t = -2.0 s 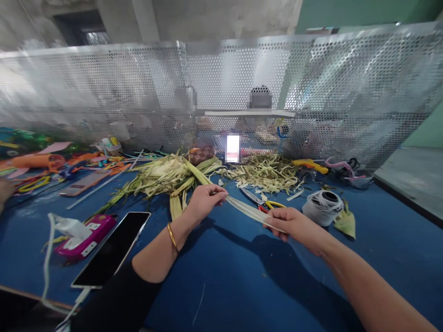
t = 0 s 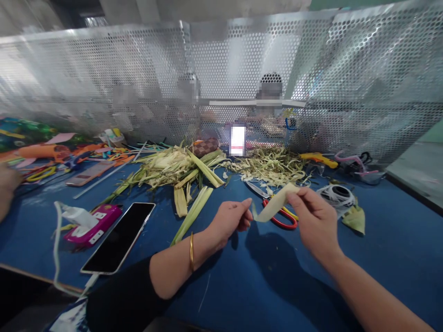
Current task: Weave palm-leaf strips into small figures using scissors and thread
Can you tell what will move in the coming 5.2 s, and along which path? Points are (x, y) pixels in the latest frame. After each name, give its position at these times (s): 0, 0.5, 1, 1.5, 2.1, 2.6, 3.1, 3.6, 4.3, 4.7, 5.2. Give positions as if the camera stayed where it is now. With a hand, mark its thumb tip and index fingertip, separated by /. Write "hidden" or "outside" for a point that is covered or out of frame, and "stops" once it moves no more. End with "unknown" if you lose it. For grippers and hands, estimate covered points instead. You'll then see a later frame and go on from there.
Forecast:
narrow pale green leaf strip: (273, 204) (262, 242) (261, 250) (258, 253) (259, 251) (258, 249) (258, 249) (259, 243) (260, 235) (257, 228) (259, 220)
left hand: (254, 199)/(252, 220) (264, 211)/(259, 209) (263, 211)/(261, 216) (263, 213)/(261, 217) (263, 211)/(261, 217) (262, 209)/(260, 215) (257, 208)/(257, 214) (262, 208)/(258, 215) (263, 207)/(255, 215) (257, 200)/(252, 210) (258, 202)/(252, 212)
right hand: (284, 194)/(282, 201) (253, 216)/(260, 214) (257, 211)/(262, 213) (256, 214)/(264, 215) (256, 215)/(262, 215) (258, 211)/(262, 212) (257, 212)/(262, 213) (256, 210)/(263, 216) (256, 211)/(263, 217) (253, 214)/(258, 218) (260, 209)/(262, 213)

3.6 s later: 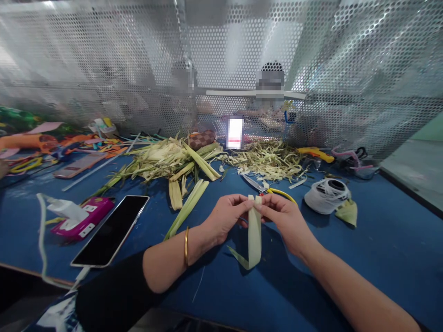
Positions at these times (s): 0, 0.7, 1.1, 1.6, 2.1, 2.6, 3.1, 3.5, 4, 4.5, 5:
narrow pale green leaf strip: (254, 236) (256, 228) (253, 221) (255, 213) (255, 212) (253, 210) (251, 208) (262, 210) (259, 208) (252, 203) (264, 206)
left hand: (258, 201)/(254, 208) (259, 200)/(251, 208) (253, 193)/(247, 203) (254, 195)/(248, 205) (251, 199)/(251, 207) (256, 199)/(252, 205) (245, 195)/(243, 201) (238, 190)/(234, 196) (258, 208)/(257, 206) (261, 203)/(258, 214) (254, 213)/(255, 228)
right hand: (252, 203)/(258, 209) (252, 204)/(258, 210) (249, 207)/(254, 211) (256, 202)/(258, 206) (257, 201)/(260, 208) (253, 204)/(256, 212) (263, 198)/(266, 207) (297, 197)/(295, 201) (258, 207)/(262, 219) (256, 202)/(257, 214) (268, 194)/(272, 193)

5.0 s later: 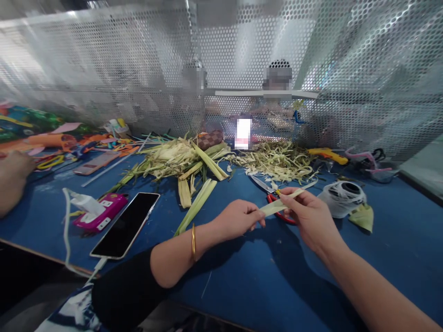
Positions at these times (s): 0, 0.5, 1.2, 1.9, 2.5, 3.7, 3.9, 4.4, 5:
narrow pale green leaf strip: (275, 207) (265, 230) (269, 239) stops
long folded green husk: (197, 204) (196, 207) (240, 213) (246, 188) (247, 186) (255, 193) (262, 193) (260, 193) (264, 200)
left hand: (263, 214)/(264, 228) (204, 196)/(199, 195) (242, 205)/(247, 209) (261, 207)/(260, 203) (256, 205)/(254, 197) (264, 213)/(260, 206) (267, 213)/(261, 204) (259, 200)/(253, 197) (263, 200)/(257, 200)
right hand: (278, 195)/(282, 194) (267, 217)/(267, 203) (259, 212)/(253, 209) (262, 202)/(264, 211) (263, 207)/(264, 210) (258, 206)/(263, 206) (266, 201)/(266, 207) (268, 202)/(270, 206) (262, 211)/(265, 215)

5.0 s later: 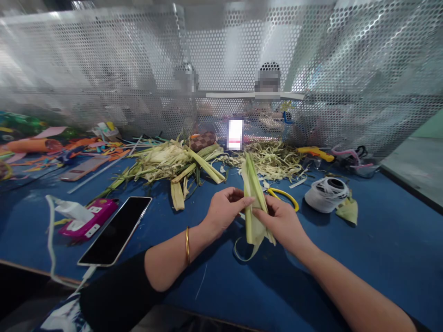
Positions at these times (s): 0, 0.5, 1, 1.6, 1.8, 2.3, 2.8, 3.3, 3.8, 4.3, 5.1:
long folded green husk: (254, 199) (253, 199) (264, 192) (285, 186) (274, 190) (236, 191) (189, 156) (192, 175) stops
wide whitish husk piece: hidden hidden (243, 202) (223, 188) (245, 201) (253, 195) (282, 188) (263, 221) (251, 207) (268, 229) (255, 240)
left hand: (253, 199)/(248, 200) (243, 195)/(240, 195) (235, 191)/(232, 186) (219, 180)/(222, 171) (247, 188)/(251, 186) (247, 185)/(248, 188) (199, 163)/(190, 148) (247, 203)/(259, 198) (258, 212)/(260, 219) (264, 265)/(263, 254) (256, 206)/(252, 211)
right hand: (253, 210)/(256, 213) (259, 208)/(261, 211) (264, 200)/(265, 203) (280, 191)/(279, 188) (267, 199)/(265, 197) (252, 207)/(252, 210) (280, 183)/(280, 186) (256, 206)/(255, 206) (264, 196)/(265, 193) (267, 194)/(273, 196) (256, 206)/(257, 207)

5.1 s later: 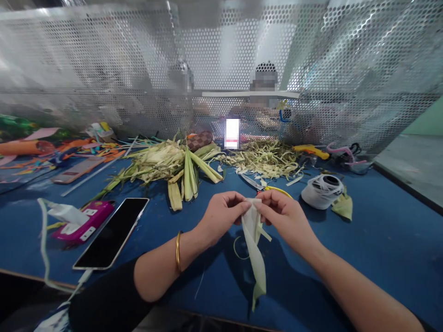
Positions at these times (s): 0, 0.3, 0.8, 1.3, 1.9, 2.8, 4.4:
scissors with red and yellow handles: (264, 189) (264, 189) (264, 189) (265, 193) (280, 192) (269, 193) (271, 194)
wide whitish husk piece: (253, 238) (253, 236) (233, 219) (237, 196) (236, 175) (237, 173) (234, 178)
left hand: (253, 204)/(250, 209) (252, 208)/(249, 211) (250, 200)/(246, 209) (245, 188)/(243, 199) (244, 169)/(241, 174) (244, 168)/(244, 173) (247, 152)/(246, 160)
right hand: (254, 205)/(255, 205) (255, 200)/(256, 203) (248, 204)/(253, 211) (279, 204)/(272, 190) (275, 197)/(270, 182) (258, 198)/(259, 186) (276, 198)/(274, 191)

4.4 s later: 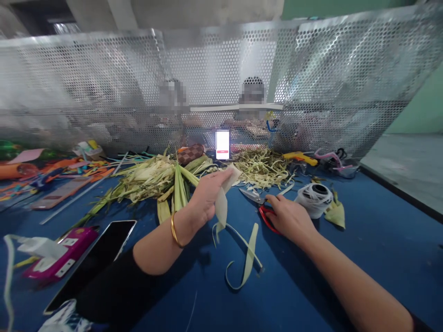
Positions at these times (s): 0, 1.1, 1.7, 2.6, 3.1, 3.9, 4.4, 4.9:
scissors with red and yellow handles: (264, 207) (254, 207) stops
wide whitish husk piece: (223, 196) (251, 258) (253, 258) (255, 252) (250, 248) (235, 210) (226, 213) (216, 221)
left hand: (234, 168)/(234, 176) (244, 221)/(247, 229) (245, 223)/(248, 230) (241, 216)/(243, 227) (241, 213)/(238, 226) (226, 209)/(230, 210) (220, 208)/(221, 209) (219, 201)/(219, 207)
right hand: (269, 210)/(267, 203) (245, 222)/(247, 226) (249, 225)/(247, 227) (246, 223)/(251, 229) (244, 224)/(247, 232) (248, 222)/(252, 224) (245, 237)/(238, 240) (225, 261)/(229, 254)

